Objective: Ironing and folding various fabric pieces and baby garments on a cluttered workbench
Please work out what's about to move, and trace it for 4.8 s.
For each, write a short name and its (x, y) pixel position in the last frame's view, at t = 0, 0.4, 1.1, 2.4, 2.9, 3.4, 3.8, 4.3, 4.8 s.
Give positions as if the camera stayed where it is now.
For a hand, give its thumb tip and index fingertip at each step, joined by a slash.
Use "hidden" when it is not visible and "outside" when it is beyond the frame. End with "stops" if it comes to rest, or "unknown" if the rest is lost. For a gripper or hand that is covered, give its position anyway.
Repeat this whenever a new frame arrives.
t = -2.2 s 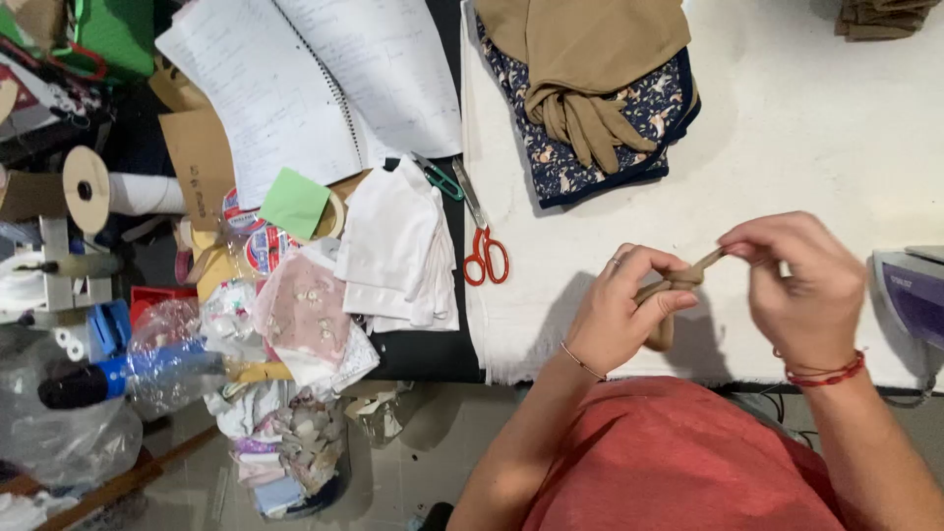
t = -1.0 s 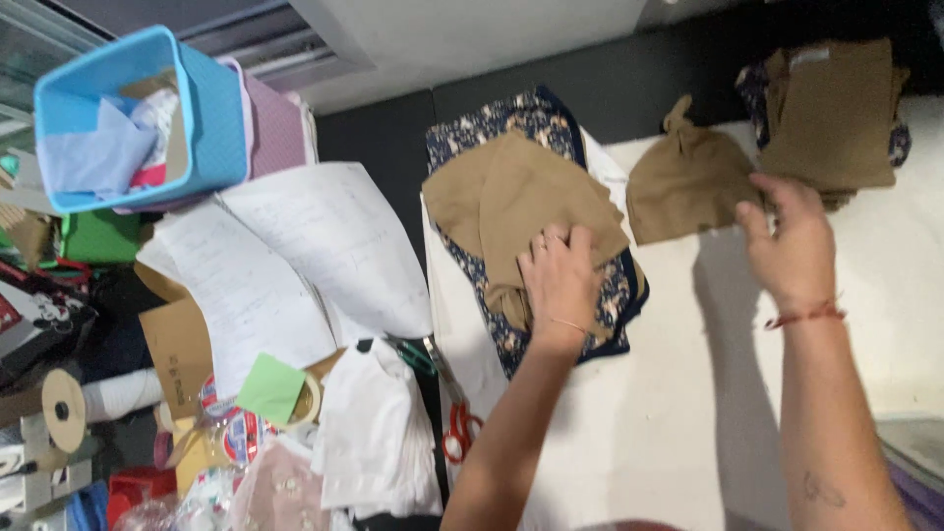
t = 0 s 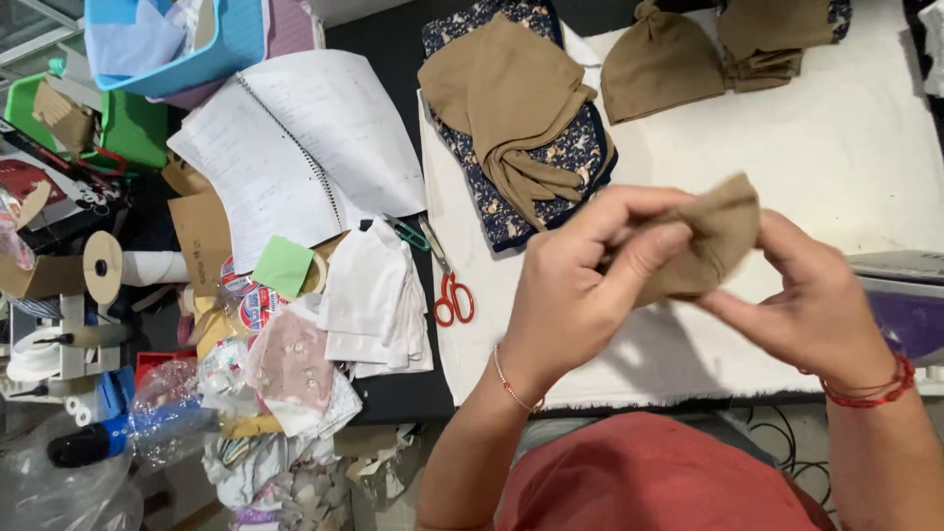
brown baby knot hat: (699, 242) (711, 274) (651, 328) (654, 338) (684, 330) (718, 344) (662, 329) (668, 309) (667, 314)
purple and white iron: (903, 302) (903, 302) (860, 302) (691, 292) (899, 208) (865, 247) stops
left hand: (677, 236)/(690, 207) (596, 278)/(629, 279) (602, 368)/(586, 371) (546, 325)/(543, 331) (676, 250)/(656, 245) (727, 308)/(739, 305) (639, 281)/(656, 285) (681, 313)/(653, 321) (661, 295)/(647, 289)
right hand: (694, 295)/(705, 216) (820, 302)/(804, 287) (873, 333)/(880, 336) (695, 312)/(706, 279) (911, 253)/(928, 208) (800, 308)/(781, 316) (724, 281)/(710, 280) (667, 298)/(674, 302) (686, 294)/(680, 294)

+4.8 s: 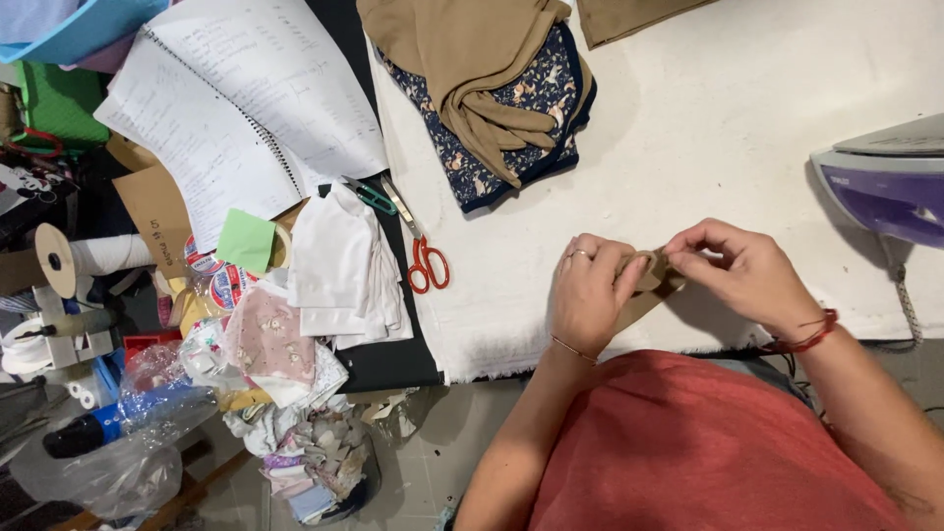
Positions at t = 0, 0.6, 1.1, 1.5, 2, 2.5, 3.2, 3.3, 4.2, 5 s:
brown baby knot hat: (652, 280) (646, 271) (640, 223) outside outside outside stops
brown baby knot hat: (484, 37) (484, 37) (484, 37) outside outside outside (600, 145) (644, 160) (686, 273) (679, 254)
purple and white iron: (888, 186) (888, 186) (888, 186) (888, 186) (888, 186) (888, 186) (888, 186) (888, 186) (897, 176) (692, 297)
left hand: (643, 263)/(629, 255) (641, 256)/(642, 260) (629, 230)/(624, 214) (525, 35)/(504, 5) (406, 1)/(417, 9) outside (576, 203)/(559, 129) (595, 243)/(575, 218) (567, 303)/(545, 309) (496, 302)/(498, 304)
right hand: (672, 258)/(667, 257) (663, 263)/(645, 238) (632, 283)/(633, 194) outside outside (532, 21)/outside (595, 146)/(541, 109) (653, 163)/(617, 93) (928, 219)/(903, 224) (710, 318)/(721, 275)

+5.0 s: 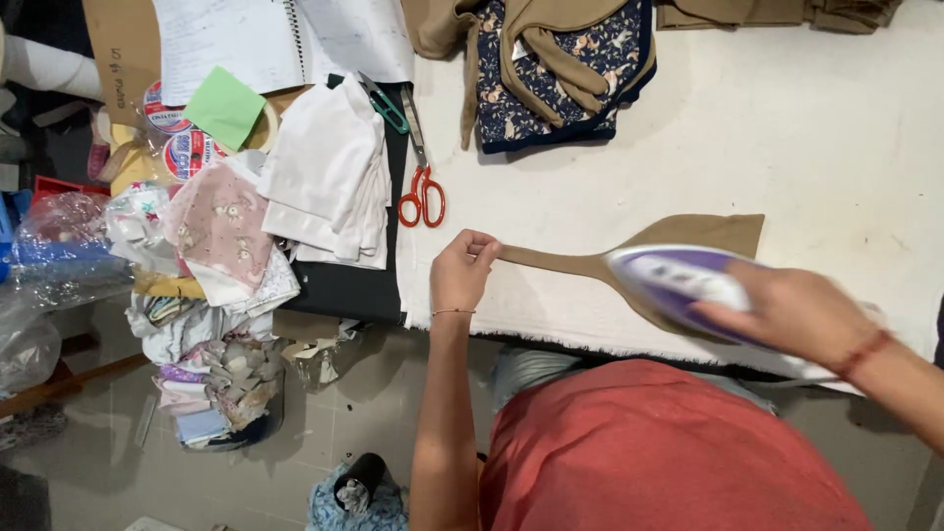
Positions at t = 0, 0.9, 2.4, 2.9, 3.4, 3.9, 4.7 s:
brown baby knot hat: (681, 251) (681, 260) (623, 243) (633, 264) (622, 264) (642, 232) outside
brown baby knot hat: (568, 12) (568, 12) (568, 12) (568, 12) (568, 12) (568, 12) outside
purple and white iron: (690, 289) (885, 245) (871, 245) stops
left hand: (494, 245)/(494, 250) (651, 203)/(636, 226) (636, 263)/(661, 230) (631, 250)/(609, 266) (637, 239)/(634, 222) (613, 206)/(606, 207) outside
right hand: (702, 312)/(720, 277) (863, 277)/(889, 273) (654, 249)/(656, 264) (652, 263)/(646, 250) (655, 256)/(645, 233) (763, 137)/(760, 135) outside

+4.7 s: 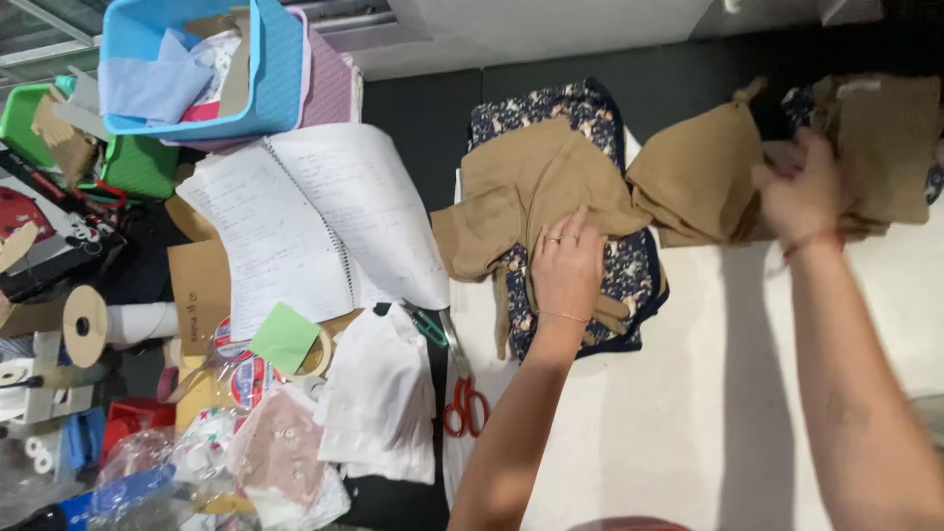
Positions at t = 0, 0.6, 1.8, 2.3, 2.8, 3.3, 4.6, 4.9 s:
brown baby knot hat: (587, 184) (783, 435) (681, 513) outside outside outside (676, 491) (747, 412)
left hand: (603, 238)/(595, 230) (703, 521)/(694, 486) outside outside outside/(645, 530) outside/(613, 506) (654, 527)/(667, 508) (680, 428)/(675, 382)
right hand: (756, 163)/(798, 130) (843, 389)/(819, 363) (739, 483)/(739, 475) outside outside/(653, 510) outside outside/(727, 456) (761, 351)/(755, 343)

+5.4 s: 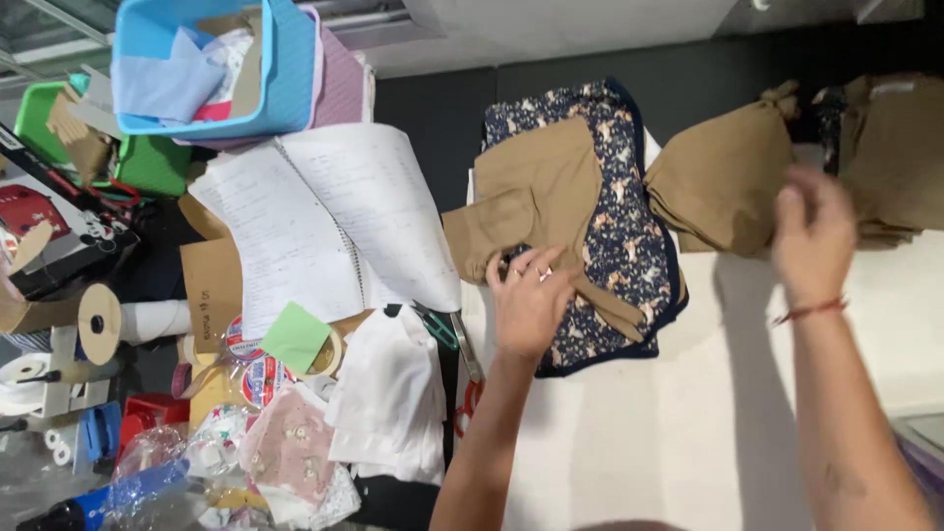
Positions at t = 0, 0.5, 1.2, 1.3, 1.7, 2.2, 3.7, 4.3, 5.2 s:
brown baby knot hat: (723, 177) (717, 160) (713, 143) (713, 143) (713, 143) (713, 143) (713, 143) (713, 143) hidden
brown baby knot hat: (558, 189) (606, 291) (679, 440) (684, 449) (652, 499) (662, 482) (692, 476) (738, 233) (725, 157)
brown baby knot hat: (484, 233) (484, 233) (484, 233) (484, 233) (484, 233) (484, 233) (484, 233) (506, 244) (706, 512)
left hand: (572, 283)/(575, 273) (588, 393)/(626, 384) outside outside outside outside outside (528, 311)/(516, 265) (554, 494)/(575, 495)
right hand: (792, 194)/(793, 171) (718, 231)/(717, 224) outside/(668, 502) (700, 520)/(674, 522) outside outside outside (781, 237)/(793, 215) (762, 509)/(766, 528)

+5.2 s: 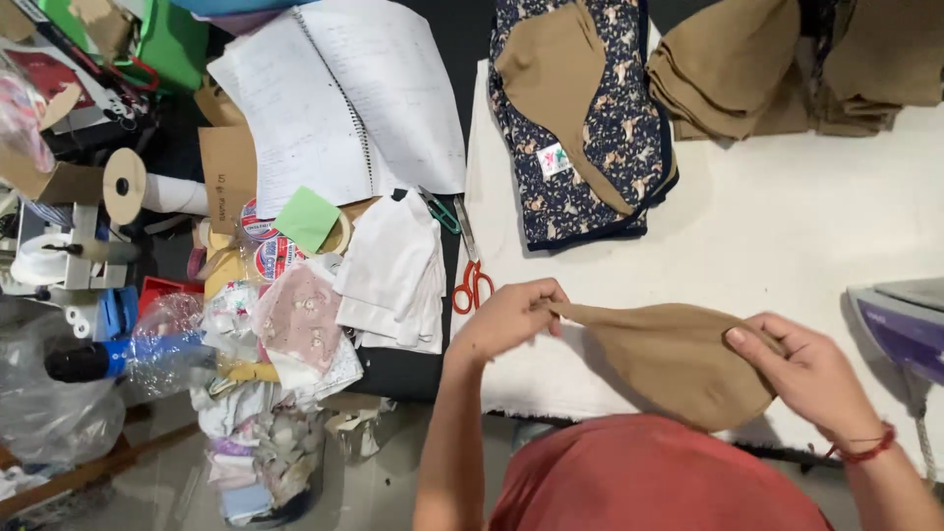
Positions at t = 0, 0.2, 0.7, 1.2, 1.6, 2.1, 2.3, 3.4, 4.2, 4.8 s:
brown baby knot hat: (681, 360) (658, 359) (667, 342) (645, 330) (653, 339) (634, 344) (634, 339) (667, 282) (740, 49) (740, 49)
brown baby knot hat: (553, 71) (553, 71) (553, 71) (553, 71) (553, 71) (553, 71) (553, 71) (553, 71) (656, 123) (676, 323)
left hand: (546, 316)/(564, 318) (569, 299)/(593, 286) (654, 336)/(653, 320) (657, 362)/(663, 356) (658, 365)/(652, 328) (649, 355)/(637, 354) (655, 352)/(621, 328) (664, 265)/(663, 250) (618, 79)/(587, 76) (578, 355)/(586, 365)
right hand: (731, 337)/(733, 355) (691, 354)/(696, 317) (690, 285)/(688, 279) (678, 368)/(671, 369) (671, 340)/(688, 322) (668, 361)/(668, 337) (675, 357)/(675, 348) (685, 277)/(676, 263) (684, 68)/(671, 21) (776, 390)/(761, 392)

